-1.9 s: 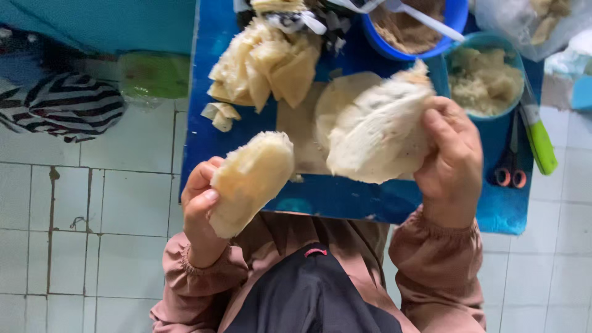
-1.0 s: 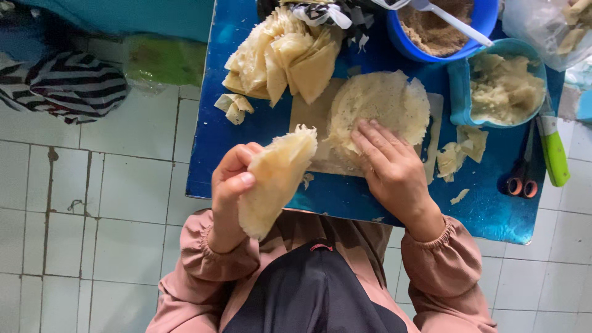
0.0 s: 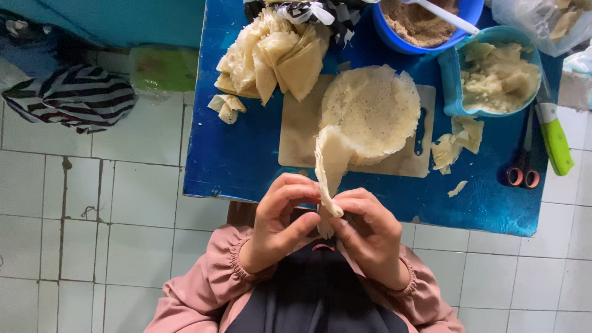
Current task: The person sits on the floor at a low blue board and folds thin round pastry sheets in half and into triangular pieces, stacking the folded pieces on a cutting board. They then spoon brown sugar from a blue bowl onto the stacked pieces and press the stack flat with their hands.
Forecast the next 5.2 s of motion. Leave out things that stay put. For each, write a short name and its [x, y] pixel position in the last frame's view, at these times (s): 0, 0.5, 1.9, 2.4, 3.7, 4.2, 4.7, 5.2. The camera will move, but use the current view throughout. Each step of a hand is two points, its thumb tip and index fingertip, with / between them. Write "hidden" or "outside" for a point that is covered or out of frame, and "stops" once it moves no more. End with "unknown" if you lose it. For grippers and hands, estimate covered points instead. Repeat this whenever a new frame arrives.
bunch of thin round pastry sheets: [330, 178] [332, 176] [333, 193] [326, 195] [229, 159] [240, 158] [240, 158] [290, 154]
thin round pastry sheet: hidden hidden hidden hidden [427, 153] [387, 100] [377, 109] [369, 114]
left hand: [315, 220]/[314, 195] [325, 219]/[315, 197] [329, 206]/[325, 199] [327, 190]/[322, 175] [218, 161]/[218, 157] [229, 164]/[228, 159] [235, 165]/[235, 162] [305, 185]/[311, 171]
right hand: [331, 217]/[330, 204] [330, 224]/[329, 218] [342, 205]/[343, 198] [346, 204]/[348, 195] [450, 156]/[451, 141] [375, 141]/[367, 111] [356, 154]/[355, 124] [311, 199]/[321, 173]

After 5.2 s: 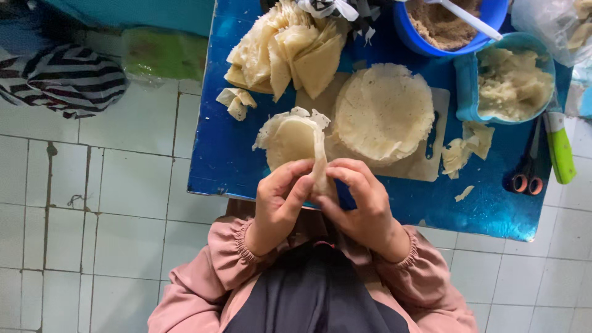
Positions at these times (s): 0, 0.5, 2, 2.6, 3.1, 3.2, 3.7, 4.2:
bunch of thin round pastry sheets: [298, 148] [292, 154] [321, 165] [354, 180] [477, 192] [505, 208] [469, 213] [475, 189]
thin round pastry sheet: hidden hidden hidden [302, 183] [273, 135] [314, 121] [370, 114] [381, 117]
left hand: [311, 180]/[317, 166] [324, 193]/[318, 184] [319, 188]/[321, 185] [278, 168]/[287, 163] [250, 129]/[259, 121] [300, 129]/[309, 126] [356, 90]/[357, 64] [387, 130]/[398, 86]
right hand: [317, 195]/[330, 168] [327, 202]/[326, 176] [358, 173]/[346, 165] [383, 193]/[374, 168] [501, 221]/[503, 192] [526, 224]/[530, 193] [497, 232]/[504, 203] [492, 209]/[505, 190]

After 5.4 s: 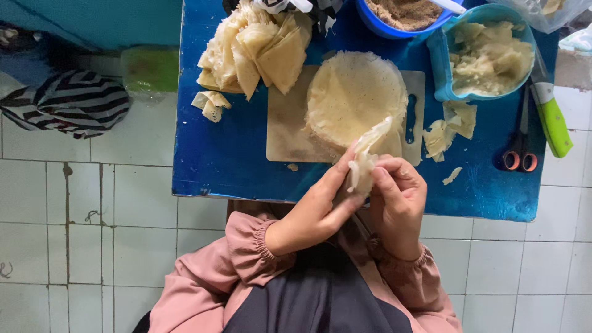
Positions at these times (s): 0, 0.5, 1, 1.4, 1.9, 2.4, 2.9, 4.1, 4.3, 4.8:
bunch of thin round pastry sheets: [366, 162] [369, 161] [394, 181] [381, 177] [376, 173] [443, 165] [485, 192] [363, 148] [356, 155] [370, 165]
thin round pastry sheet: hidden hidden hidden hidden hidden [343, 155] [363, 102] [357, 96] stops
left hand: [359, 200]/[354, 146] [341, 170]/[345, 149] [351, 197]/[366, 169] [366, 200]/[377, 168] [334, 171]/[347, 163] [309, 137]/[320, 127] [360, 74]/[367, 50] [346, 157]/[347, 147] [349, 160]/[344, 147] [357, 184]/[354, 178]
right hand: [382, 175]/[378, 172] [372, 182]/[372, 176] [405, 186]/[401, 173] [381, 193]/[385, 183] [398, 182]/[395, 168] [472, 174]/[476, 151] [506, 201]/[526, 170] [362, 180]/[361, 170] [356, 190]/[357, 185] [379, 178]/[372, 171]

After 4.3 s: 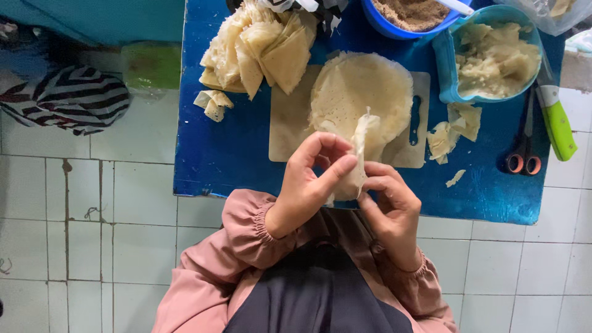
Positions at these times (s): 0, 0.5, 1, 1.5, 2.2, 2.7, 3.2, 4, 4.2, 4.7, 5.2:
bunch of thin round pastry sheets: [359, 157] [373, 167] [366, 168] [322, 157] [181, 141] [249, 130] [367, 99] [349, 98] stops
thin round pastry sheet: hidden hidden hidden [399, 168] [477, 89] [365, 94] hidden hidden hidden hidden hidden
black and white striped plastic bag: [303, 7] [303, 7] [303, 7] [303, 7] [303, 7] [303, 7] [303, 7] outside outside outside outside
bunch of folded pastry pieces: hidden hidden hidden hidden hidden hidden outside outside outside outside [300, 10]
left hand: [352, 162]/[347, 149] [360, 186]/[356, 180] [356, 173]/[363, 141] [294, 142]/[316, 134] [156, 140]/[178, 116] [237, 129]/[256, 103] [340, 84]/[350, 49] outside outside outside [303, 1]/outside
right hand: [359, 193]/[360, 187] [382, 180]/[375, 173] [366, 182]/[367, 171] [419, 172]/[415, 151] [456, 122]/[460, 105] [365, 147]/[353, 116] [400, 95]/[416, 73] outside outside [310, 33]/outside outside

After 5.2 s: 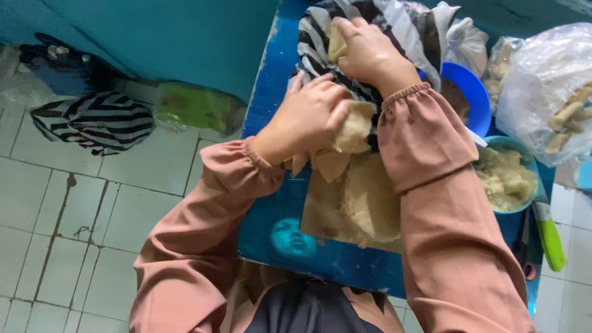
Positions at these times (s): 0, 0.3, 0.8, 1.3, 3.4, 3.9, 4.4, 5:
black and white striped plastic bag: [379, 42] [371, 55] [382, 53] [385, 53] [375, 70] [364, 69] [357, 69] [355, 75]
bunch of folded pastry pieces: [350, 125] [349, 134] [342, 123] [335, 112] stops
small clump of pastry pieces: [339, 42] [358, 20] [428, 97] hidden [382, 137] stops
thick stack of round pastry sheets: hidden hidden hidden hidden hidden [392, 106] [382, 186] [382, 187]
left hand: [345, 106]/[345, 95] [348, 110]/[355, 89] [387, 113]/[392, 61] [331, 31]/[339, 36] [365, 111]/[331, 12] unknown
right hand: [343, 53]/[334, 21] [360, 24]/[355, 14] [434, 117]/[434, 94] [391, 142]/[386, 132] [362, 62]/[353, 47] [414, 113]/[425, 91] [403, 183]/[403, 159] [351, 208]/[364, 164]

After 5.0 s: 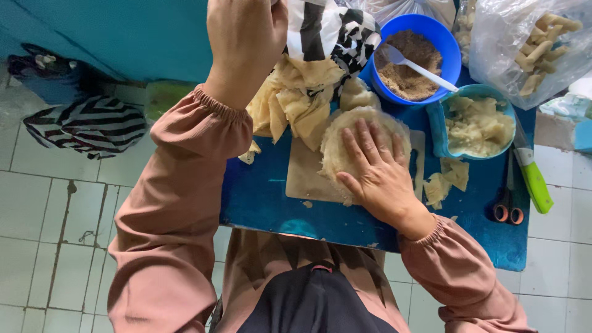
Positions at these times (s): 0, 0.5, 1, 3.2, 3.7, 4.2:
black and white striped plastic bag: [324, 35] [305, 33] [305, 33] hidden hidden outside
thick stack of round pastry sheets: [365, 148] [367, 149] [358, 150] outside outside hidden
left hand: [279, 1]/outside [358, 176]/[364, 140] [350, 201]/[361, 152] unknown
right hand: [338, 173]/[346, 127] [390, 142]/[406, 142] [380, 150]/[397, 124] outside outside outside

